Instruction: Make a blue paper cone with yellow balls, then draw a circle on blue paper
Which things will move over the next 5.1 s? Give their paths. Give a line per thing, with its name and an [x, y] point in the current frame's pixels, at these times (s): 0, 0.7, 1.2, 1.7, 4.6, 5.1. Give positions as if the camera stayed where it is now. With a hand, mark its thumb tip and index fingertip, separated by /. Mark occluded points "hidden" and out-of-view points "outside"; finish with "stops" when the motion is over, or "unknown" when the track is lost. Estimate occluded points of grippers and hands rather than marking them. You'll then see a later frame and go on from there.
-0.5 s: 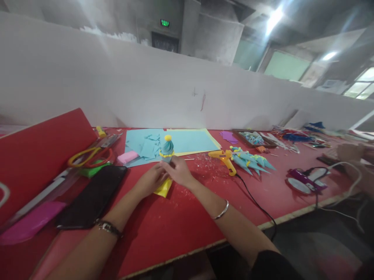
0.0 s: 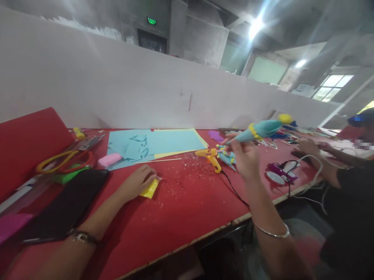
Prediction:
blue paper cone with yellow balls: [258, 131] [236, 152] [238, 155] [246, 160] stops
yellow clay packet: [150, 188] [151, 188] [151, 188] [154, 184] [122, 174] [122, 174]
blue paper sheet: [177, 141] [177, 141] [177, 141] [177, 141] [157, 202] [161, 205]
left hand: [156, 174]/[156, 177] [156, 174]/[156, 178] [156, 174]/[156, 178] [162, 187]/[161, 177] unknown
right hand: [232, 138]/[226, 138] [243, 154]/[242, 157] [247, 151]/[244, 153] [177, 144]/[175, 138] [196, 210]/[186, 193] [198, 207]/[186, 193]

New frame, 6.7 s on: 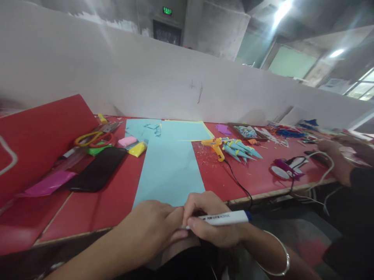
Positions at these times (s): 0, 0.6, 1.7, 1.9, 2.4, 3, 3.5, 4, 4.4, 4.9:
blue paper sheet: [169, 171] [169, 171] [169, 171] [169, 171] [169, 171] [169, 180] [182, 188] [174, 187] stops
white marker with blue end: [217, 220] [224, 247] [204, 223] [204, 225] [204, 172] [200, 198] [221, 164] [171, 170] [166, 177] [161, 174]
left hand: [192, 234]/[182, 233] [185, 276]/[171, 271] [179, 239]/[170, 237] [169, 249]/[160, 245] [135, 183]/[138, 183] [135, 184]/[141, 186] [143, 191]/[151, 183] [136, 172]/[144, 164] stops
right hand: [189, 224]/[188, 230] [189, 260]/[190, 271] [178, 227]/[177, 237] [185, 231]/[184, 242] [189, 172]/[188, 170] [192, 199]/[189, 191] [207, 161]/[203, 170] [161, 174]/[167, 176] [157, 184]/[166, 186] [151, 182]/[159, 184]

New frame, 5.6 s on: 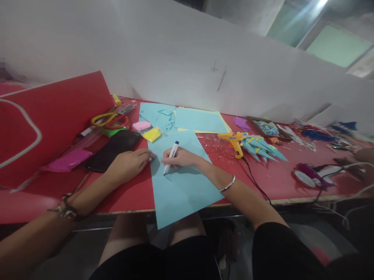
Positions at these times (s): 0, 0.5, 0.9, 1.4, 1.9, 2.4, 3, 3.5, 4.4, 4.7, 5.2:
white marker with blue end: [171, 157] [166, 153] [164, 144] [167, 137] [177, 133] [188, 133] [200, 136] [205, 138] [211, 143] [214, 145] [219, 150]
left hand: [146, 159]/[153, 157] [151, 166]/[151, 155] [148, 166]/[149, 152] stops
right hand: [160, 163]/[168, 166] [155, 158]/[162, 161] [153, 146]/[160, 151] [157, 137]/[161, 141] [170, 132]/[173, 137] [182, 133]/[184, 137] [194, 135]/[195, 140] [198, 136]/[200, 142] [205, 141]/[206, 147] [208, 144]/[208, 150] [211, 146]/[210, 152]

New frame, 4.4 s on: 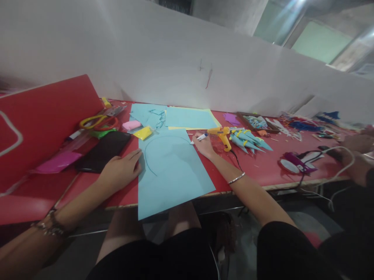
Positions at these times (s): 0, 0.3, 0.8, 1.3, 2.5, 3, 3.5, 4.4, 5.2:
blue paper sheet: [171, 169] [169, 170] [168, 173] [166, 174] [156, 184] [133, 175] [161, 165] [172, 170] [173, 169]
white marker with blue end: [200, 138] [202, 141] [207, 144] [188, 182] [209, 156] [196, 131] [194, 140] [179, 146] [162, 167]
left hand: [138, 163]/[141, 153] [138, 164]/[141, 154] [137, 164]/[142, 153] [134, 155]/[145, 150] unknown
right hand: [194, 137]/[195, 143] [196, 140]/[198, 146] [199, 142]/[198, 147] [179, 191]/[180, 177] [200, 154]/[199, 153] [185, 141]/[189, 132] [194, 142]/[193, 141] [167, 145]/[163, 152] [152, 166]/[160, 172]

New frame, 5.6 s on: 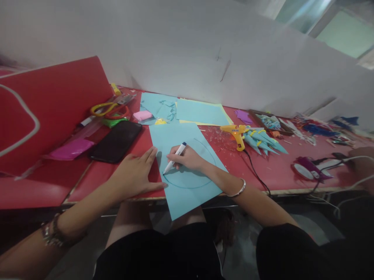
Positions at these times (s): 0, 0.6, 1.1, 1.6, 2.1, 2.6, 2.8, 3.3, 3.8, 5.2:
white marker with blue end: [175, 158] [173, 149] [173, 140] [179, 134] [189, 132] [197, 133] [200, 134] [205, 135] [209, 136] [221, 146]
right hand: [166, 157]/[171, 162] [165, 147]/[167, 152] [166, 139]/[167, 142] [172, 133]/[172, 136] [184, 132]/[183, 134] [193, 133]/[191, 134] [195, 133]/[194, 135] [201, 134]/[199, 135] [205, 135]/[203, 137] [215, 145]/[215, 148]

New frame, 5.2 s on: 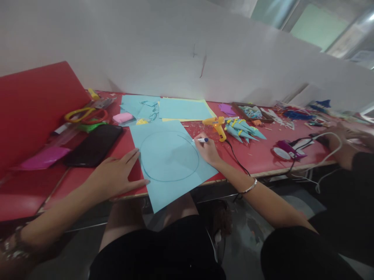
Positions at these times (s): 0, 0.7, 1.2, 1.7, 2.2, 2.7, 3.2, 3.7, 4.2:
blue paper sheet: [168, 158] [169, 158] [169, 157] [164, 157] [158, 157] [158, 151] stops
white marker with blue end: [201, 140] [205, 145] [210, 153] [220, 153] [206, 159] [193, 154] [149, 149] [149, 153] [150, 157]
right hand: [196, 140]/[196, 143] [200, 146]/[201, 149] [204, 152]/[203, 155] [210, 149]/[207, 150] [197, 155]/[193, 158] [187, 151]/[181, 153] [144, 146]/[144, 152] [141, 150]/[143, 157] [142, 156]/[144, 161]

